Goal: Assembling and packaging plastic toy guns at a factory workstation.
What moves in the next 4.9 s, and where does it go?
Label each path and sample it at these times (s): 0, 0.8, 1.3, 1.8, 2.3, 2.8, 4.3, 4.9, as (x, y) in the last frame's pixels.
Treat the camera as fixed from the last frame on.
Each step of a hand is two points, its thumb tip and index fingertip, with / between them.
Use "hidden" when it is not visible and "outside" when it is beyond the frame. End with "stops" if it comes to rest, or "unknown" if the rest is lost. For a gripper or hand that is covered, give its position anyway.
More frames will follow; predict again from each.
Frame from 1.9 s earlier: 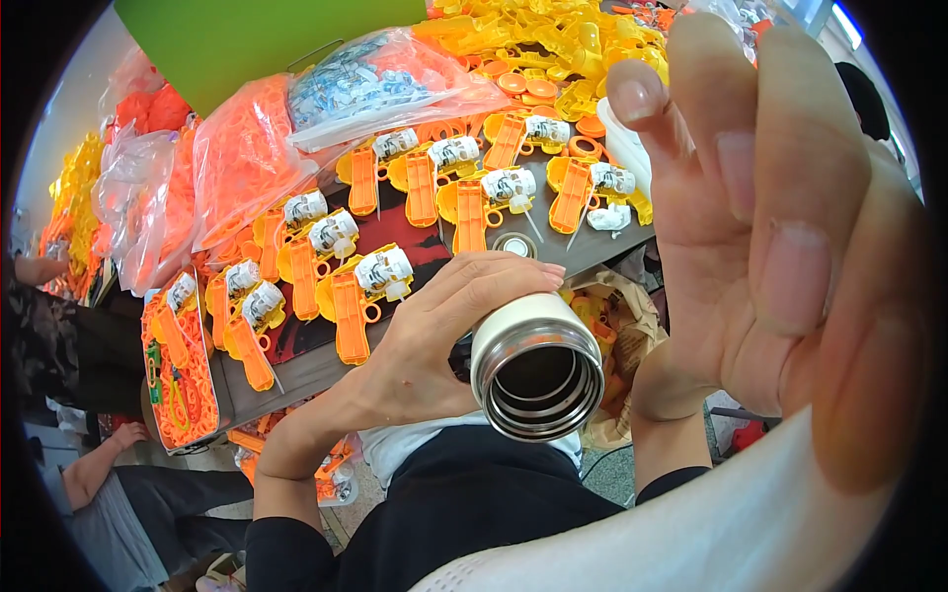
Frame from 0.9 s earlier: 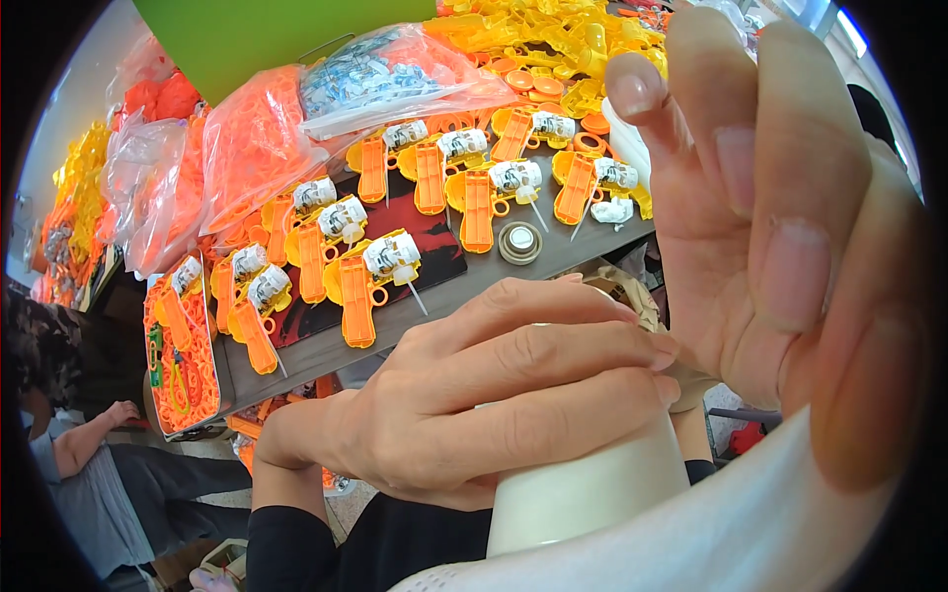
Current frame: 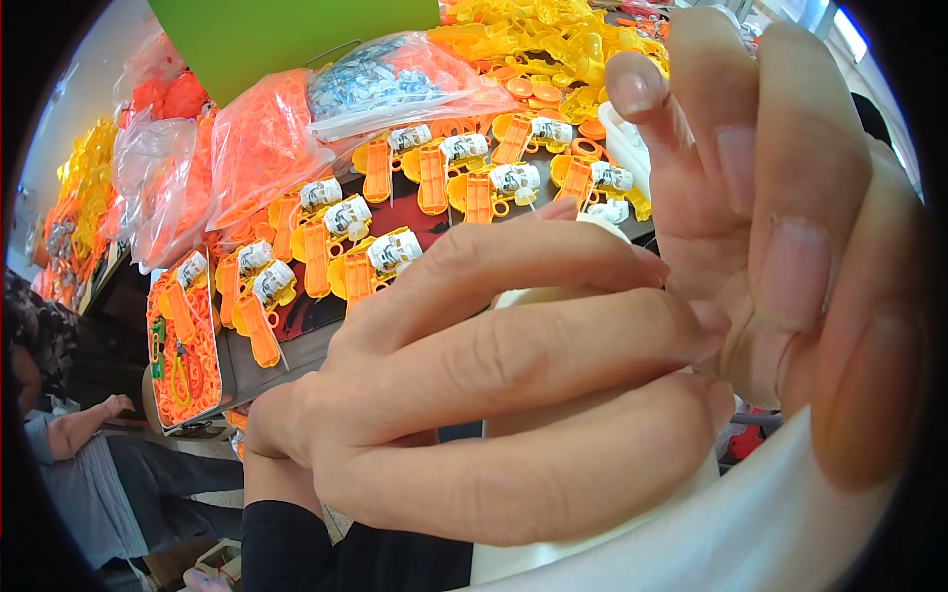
cream thermos bottle: (590, 411) (591, 361) (592, 340) (591, 331) (591, 316) (593, 307) (597, 286) (594, 271)
left hand: (675, 399)/(699, 334) (672, 366)/(703, 293) (659, 372)/(689, 299) (662, 366)/(701, 295) (655, 357)/(693, 283) (626, 374)/(669, 303) (633, 357)/(684, 277) (625, 314)/(680, 221)
right hand: (609, 235)/(622, 217) (602, 214)/(611, 194) (600, 206)/(606, 181) (596, 203)/(600, 175) (596, 200)/(597, 165) (597, 194)/(593, 156) (603, 225)/(593, 160) (605, 248)/(591, 167)

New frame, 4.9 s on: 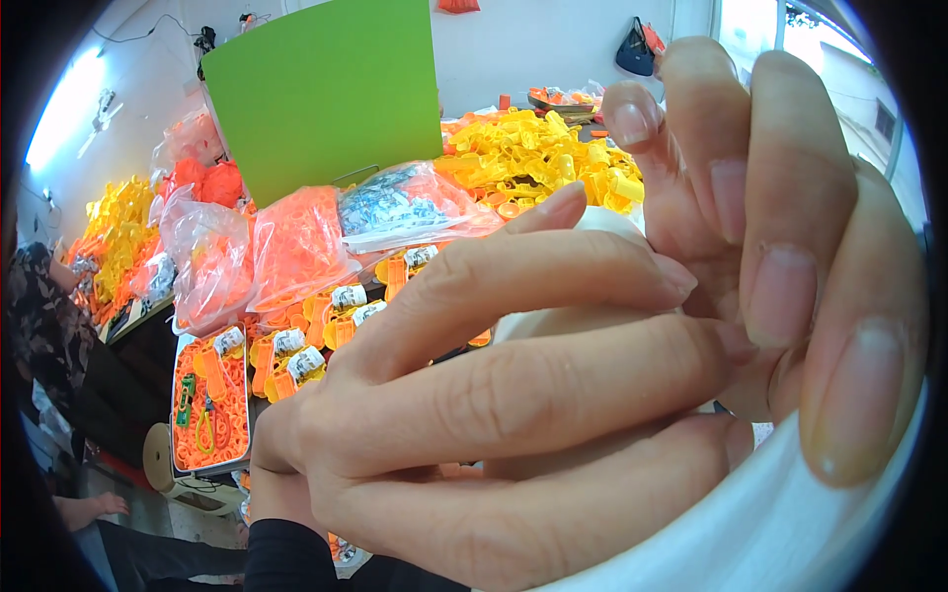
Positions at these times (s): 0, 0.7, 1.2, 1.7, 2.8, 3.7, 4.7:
cream thermos bottle: (592, 377) (586, 360) (590, 382) (511, 490) (376, 425) (385, 375) (432, 347)
left hand: (628, 413)/(667, 311) (613, 401)/(656, 299) (603, 415)/(644, 303) (544, 481)/(557, 374) (423, 459)/(379, 364) (431, 406)/(383, 335) (444, 367)/(415, 295)
right hand: (602, 355)/(579, 279) (607, 378)/(590, 287) (618, 435)/(602, 340) (639, 568)/(608, 459) outside (546, 382)/(583, 336) (528, 381)/(559, 340)

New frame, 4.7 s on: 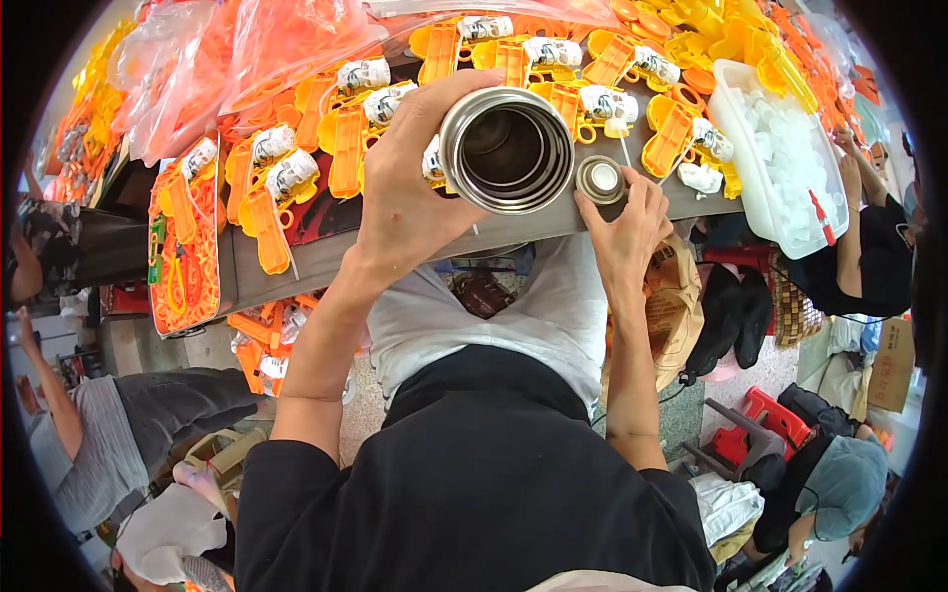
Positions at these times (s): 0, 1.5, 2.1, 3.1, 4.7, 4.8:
cream thermos bottle: (498, 151) (587, 431) (622, 564) hidden hidden hidden
left hand: (506, 174)/(490, 85) (589, 418)/(647, 350) (620, 547)/outside unknown
right hand: (581, 198)/(627, 168) (705, 583)/(765, 542) (746, 583)/(781, 566) unknown

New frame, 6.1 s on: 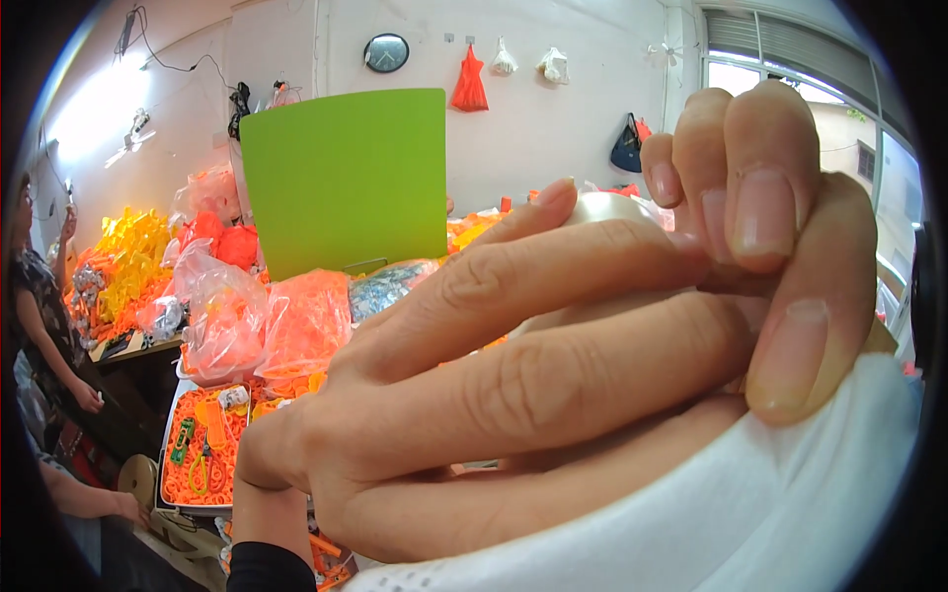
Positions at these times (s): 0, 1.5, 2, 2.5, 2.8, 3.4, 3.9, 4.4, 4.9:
cream thermos bottle: (604, 311) (397, 430) (404, 436) (385, 432) (388, 432) (380, 430) (375, 433) (382, 433) (383, 433)
crumpled white tissue: (565, 393) (565, 393) (565, 393) (565, 393) (568, 403) (527, 456) (511, 452) (543, 431) (580, 408)
left hand: (550, 399)/(611, 311) (425, 450)/(392, 395) (432, 461)/(400, 407) (414, 452)/(377, 397) (411, 452)/(377, 398) (410, 448)/(370, 397) (404, 451)/(363, 398) (410, 451)/(369, 398) (410, 451)/(374, 398)
right hand: (690, 417)/(719, 368) (506, 537)/(498, 530) (507, 577)/(502, 568) (567, 424)/(572, 416) (569, 410)/(575, 396) (562, 473)/(560, 477) (512, 478)/(512, 477) (556, 448)/(557, 442) (582, 415)/(587, 406)

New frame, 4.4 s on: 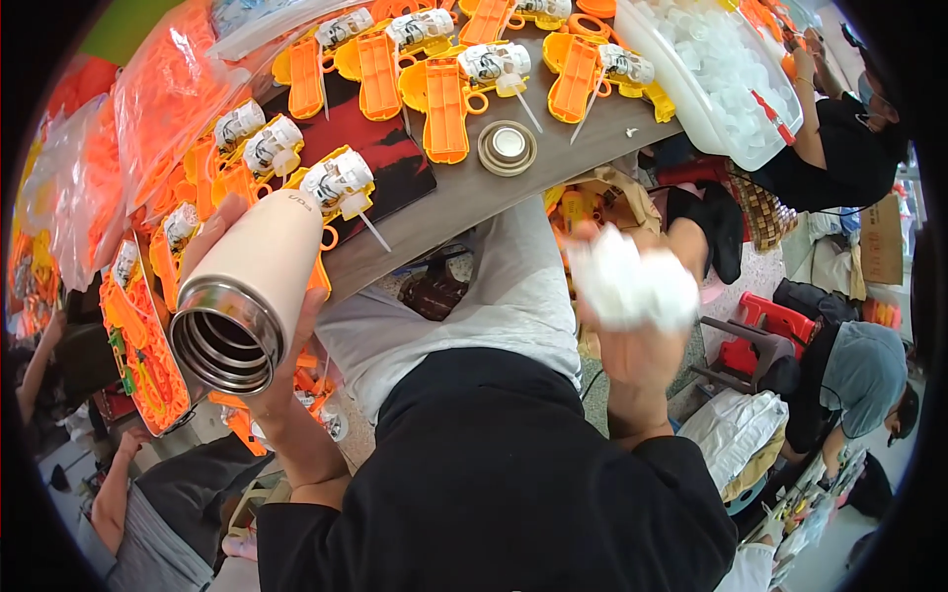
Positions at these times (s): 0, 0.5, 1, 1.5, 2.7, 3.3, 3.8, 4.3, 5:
cream thermos bottle: (255, 278) (260, 290) (312, 262) (407, 195) (452, 209) (437, 202) (455, 223) (483, 241) (273, 329)
cream thermos lid: (507, 147) (507, 147) (507, 147) (547, 173) (549, 206) (530, 199) (548, 222) (558, 248) (255, 331)
crumpled white tissue: (633, 284) (644, 139) (622, 112) stops
left hand: (321, 285)/(210, 214) (321, 286)/(216, 212) (384, 276)/(302, 195) (413, 235)/(399, 144) (482, 245)/(478, 162) (477, 236)/(467, 150) (492, 269)/(491, 181) (508, 281)/(509, 200) (349, 328)/(254, 274)
right hand: (639, 298)/(643, 281) (640, 148)/(648, 131) (502, 173)/(540, 125) (531, 214)/(561, 139) (545, 248)/(550, 136) (540, 258)/(549, 130) (521, 265)/(531, 147) (524, 268)/(549, 195) outside

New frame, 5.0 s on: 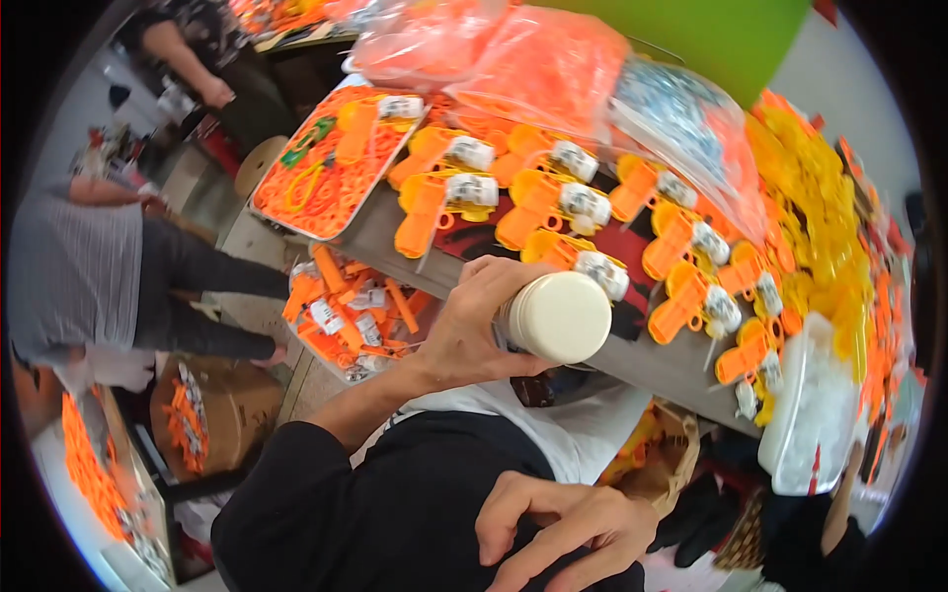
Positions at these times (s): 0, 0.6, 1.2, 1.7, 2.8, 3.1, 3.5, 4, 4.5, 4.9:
cream thermos bottle: (530, 314) (318, 247) (254, 216) (251, 112) (299, 111) (285, 113) stops
cream thermos lid: (566, 317) (316, 232) (224, 211) (233, 98) (293, 97) (275, 96) stops
left hand: (546, 361)/(552, 275) (363, 266)/(318, 213) (273, 231)/(241, 198) (267, 114)/(247, 108) (313, 118)/(295, 100) (252, 139)/(235, 129) (119, 175)/(127, 135) unknown
right hand: outside (501, 494)/(459, 473) (217, 153)/(206, 249) (239, 138)/(225, 172) (299, 152)/(274, 114) (273, 74)/(255, 18) (249, 149)/(251, 126) unknown

